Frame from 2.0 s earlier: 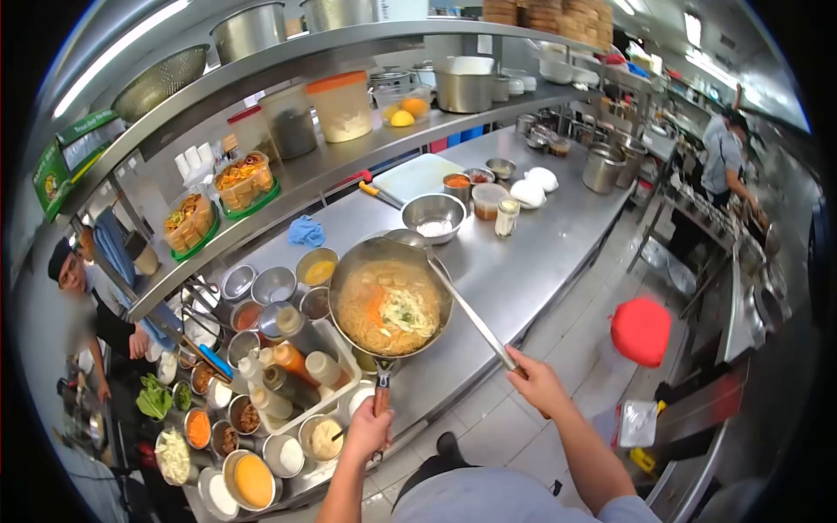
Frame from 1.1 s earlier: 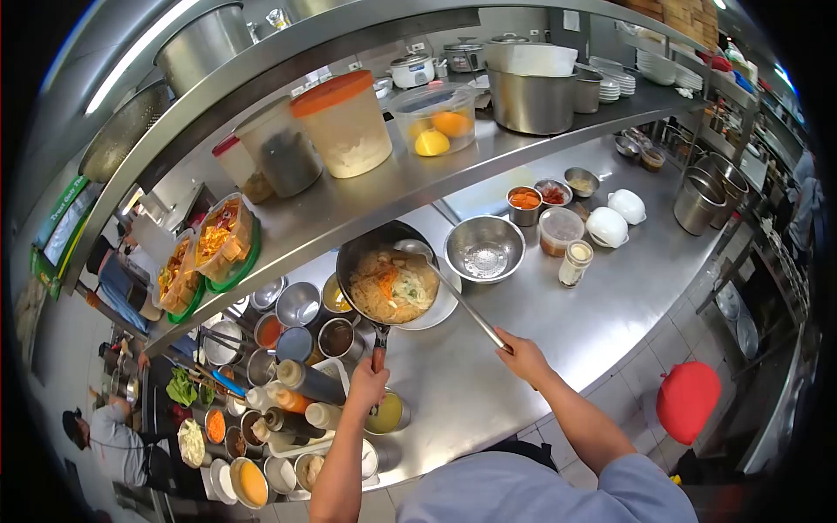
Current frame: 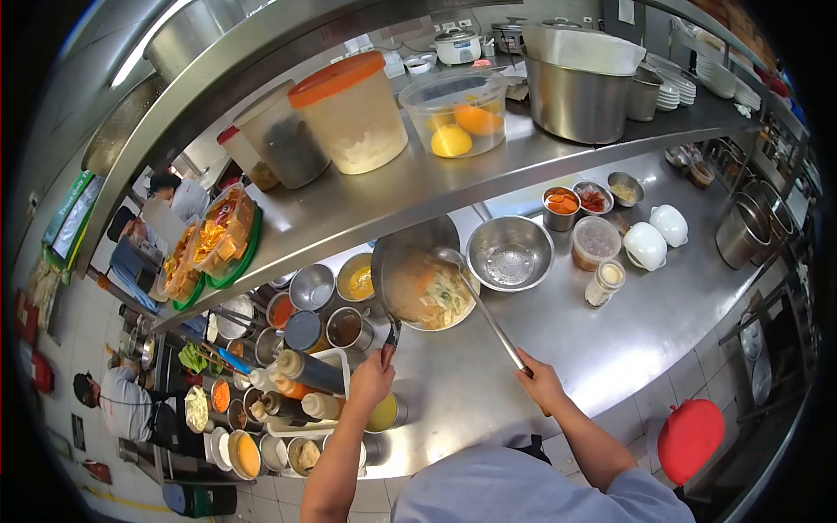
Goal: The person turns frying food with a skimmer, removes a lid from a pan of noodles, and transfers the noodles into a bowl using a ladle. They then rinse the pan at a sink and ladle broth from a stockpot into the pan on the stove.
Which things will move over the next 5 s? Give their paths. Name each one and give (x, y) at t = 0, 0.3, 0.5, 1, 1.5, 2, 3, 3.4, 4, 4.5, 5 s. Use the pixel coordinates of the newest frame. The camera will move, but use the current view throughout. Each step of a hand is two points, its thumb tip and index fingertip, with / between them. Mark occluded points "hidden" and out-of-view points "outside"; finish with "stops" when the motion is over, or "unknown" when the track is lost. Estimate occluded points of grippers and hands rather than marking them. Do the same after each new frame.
black wok pan with wooden handle: (416, 268) (417, 266) (416, 264) (409, 264) (406, 263) (396, 260) (388, 260) (380, 261) (349, 274) (332, 290) (337, 310)
steel ladle with reddish wooden handle: (487, 314) (492, 313) (495, 310) (479, 309) (464, 321) (460, 310) (470, 306) (472, 314) (477, 305) (489, 328) (492, 353)
left hand: (390, 364)/(382, 355) (386, 361)/(378, 352) (383, 359)/(376, 350) (378, 352)/(371, 345) (369, 346)/(362, 341) (359, 341)/(354, 334) (347, 333)/(341, 327) (344, 324)/(338, 320) (350, 341)/(344, 335) (353, 367)/(351, 365) (365, 408)/(364, 405)
right hand: (517, 371)/(520, 346) (528, 371)/(529, 346) (530, 365)/(531, 339) (522, 363)/(520, 338) (518, 367)/(508, 344) (514, 361)/(505, 338) (522, 361)/(517, 336) (522, 364)/(516, 339) (517, 361)/(517, 335) (534, 385)/(533, 359) (547, 397)/(539, 375)

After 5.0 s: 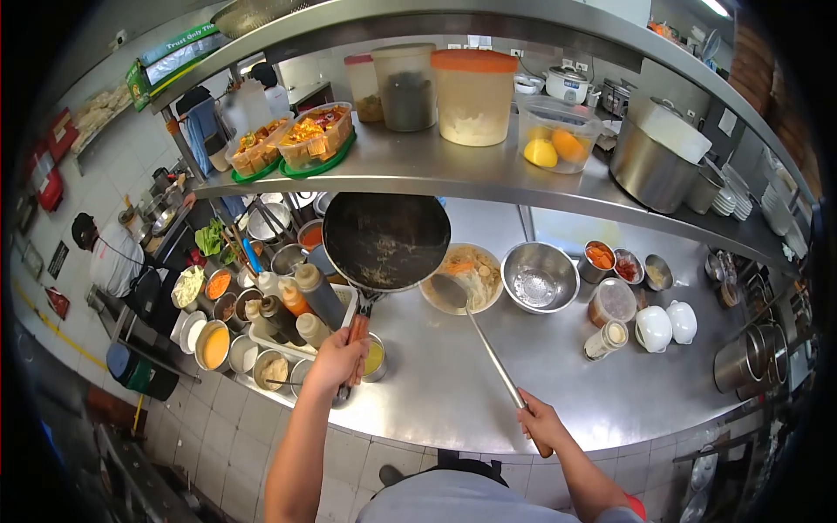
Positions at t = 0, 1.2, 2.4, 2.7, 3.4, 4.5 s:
black wok pan with wooden handle: (386, 243) (220, 509) (134, 458) (114, 427) (104, 408) (108, 414)
steel ladle with reddish wooden handle: (489, 350) (255, 509) (142, 446) (124, 418) (111, 392) (112, 408)
frying pan with piece of meat: hidden hidden (107, 478) (107, 478) (107, 478) (133, 522)
left hand: (366, 338)/(366, 337) outside (161, 486)/(164, 485) (132, 453)/(136, 453) (117, 416)/(120, 416) (125, 427)/(129, 427)
right hand: (519, 410)/(519, 389) outside (150, 436)/(155, 439) (130, 412)/(135, 414) (85, 432)/(84, 428) (122, 491)/(123, 492)

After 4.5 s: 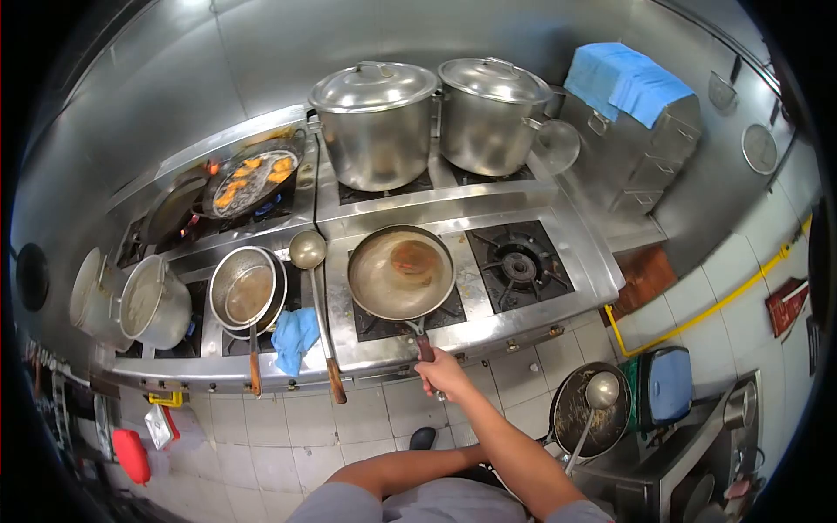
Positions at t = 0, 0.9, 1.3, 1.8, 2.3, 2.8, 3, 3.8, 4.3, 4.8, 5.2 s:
black wok pan with wooden handle: (588, 412) (670, 404) (733, 420) (751, 440) (747, 450) (747, 454) (745, 464) (732, 483) (730, 483) hidden hidden
steel ladle with reddish wooden handle: (582, 439) (642, 437) (701, 448) (723, 467) (726, 468) (728, 467) (730, 474) (716, 495) (716, 496) hidden hidden
left hand: (528, 453)/(527, 453) (580, 438)/(583, 433) (667, 433)/(667, 431) (710, 436)/(708, 434) (716, 445)/(714, 442) (716, 453)/(712, 451) (715, 465)/(714, 462) (705, 486)/(704, 485) (710, 474)/(715, 463) (562, 461)/(555, 451) (392, 447)/(386, 445)
right hand: (417, 364)/(419, 359) (586, 499)/(601, 489) (653, 493)/(658, 481) (689, 492)/(689, 485) (703, 479)/(701, 476) (707, 475)/(704, 475) (708, 482)/(707, 481) (697, 502)/(695, 503) (695, 506)/(694, 513) (645, 466)/(634, 483) (535, 478)/(524, 465)

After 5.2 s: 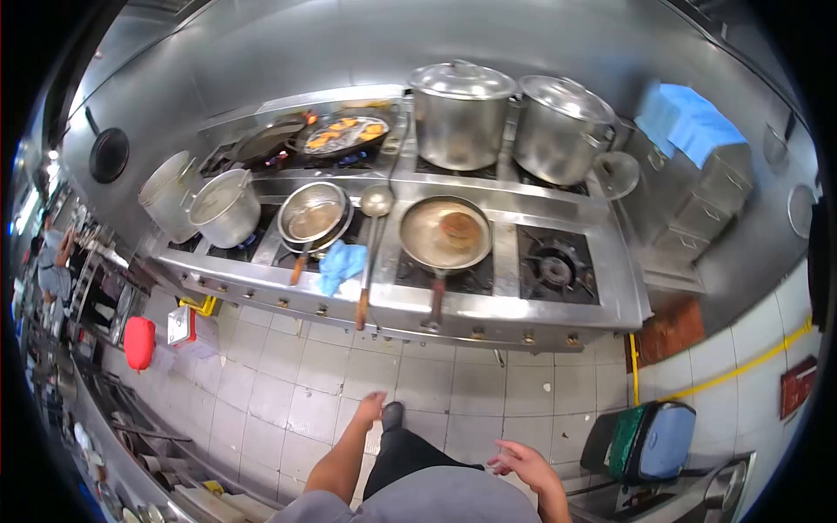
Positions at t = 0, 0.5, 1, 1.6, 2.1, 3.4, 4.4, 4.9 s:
long steel ladle with brown wooden handle: (370, 255) (380, 254) (375, 293) (375, 312) (384, 316) (402, 323) (372, 351) (374, 380)
crumpled blue cloth: (341, 265) (341, 265) (338, 261) (365, 247) (353, 255) (318, 328) (302, 313) (272, 368)
left hand: (387, 390)/(382, 390) (368, 301)/(376, 302) (324, 274)/(316, 265) (362, 262)/(365, 257) (352, 260)/(344, 255) (306, 325)/(314, 318) (299, 304)/(301, 303) (254, 355)/(268, 353)
right hand: (502, 452)/(498, 438) (367, 292)/(369, 296) (365, 332)/(371, 324) (376, 353)/(384, 333) (389, 366)/(396, 340) (418, 379)/(424, 358) (422, 375)/(407, 355) (419, 390)/(415, 382)

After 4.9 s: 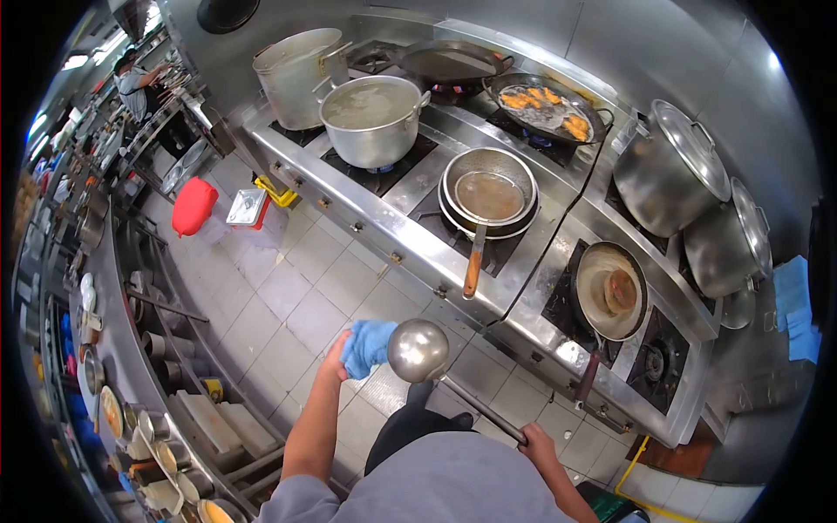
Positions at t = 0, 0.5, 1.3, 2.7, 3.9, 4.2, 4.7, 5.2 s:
frying pan with piece of meat: (609, 292) (609, 292) (609, 292) (609, 292) (609, 292) (609, 292) (611, 294) (604, 249)
long steel ladle with brown wooden handle: (471, 399) (437, 382) (470, 302) (545, 260) (608, 391) (644, 408) (642, 414) (729, 325)
crumpled blue cloth: (368, 345) (383, 319) (371, 324) (467, 331) (518, 271) stops
left hand: (352, 324)/(370, 326) (378, 329)/(377, 304) (350, 306)/(367, 295) (485, 340)/(485, 320) (537, 329)/(537, 307) (591, 354)/(593, 368) (601, 372)/(596, 369) (525, 406)/(529, 386)
right hand: (519, 438)/(520, 430) (504, 418)/(508, 413) (490, 405)/(499, 384) (533, 378)/(532, 373) (600, 460)/(611, 461) (600, 456)/(609, 452) (603, 464)/(609, 458) (672, 433)/(697, 377)

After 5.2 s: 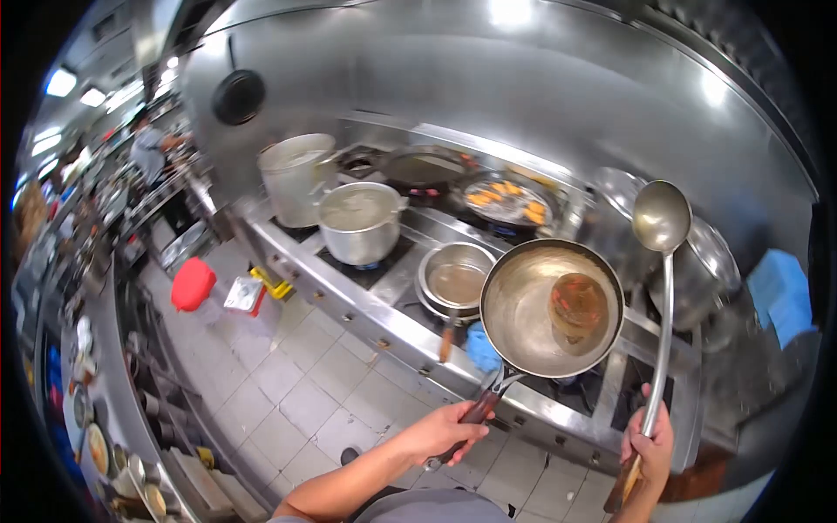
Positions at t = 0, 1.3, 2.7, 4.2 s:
frying pan with piece of meat: (552, 309) (248, 238) (251, 231) (256, 223)
long steel ladle with brown wooden handle: (664, 333) (281, 161) (212, 216) (261, 156)
left hand: (487, 428)/(491, 416) (220, 280)/(224, 278) (203, 264)/(208, 262) (211, 260)/(216, 258)
right hand: (632, 434)/(648, 386) (275, 164)/(280, 164) (214, 218)/(216, 223) (265, 147)/(267, 154)

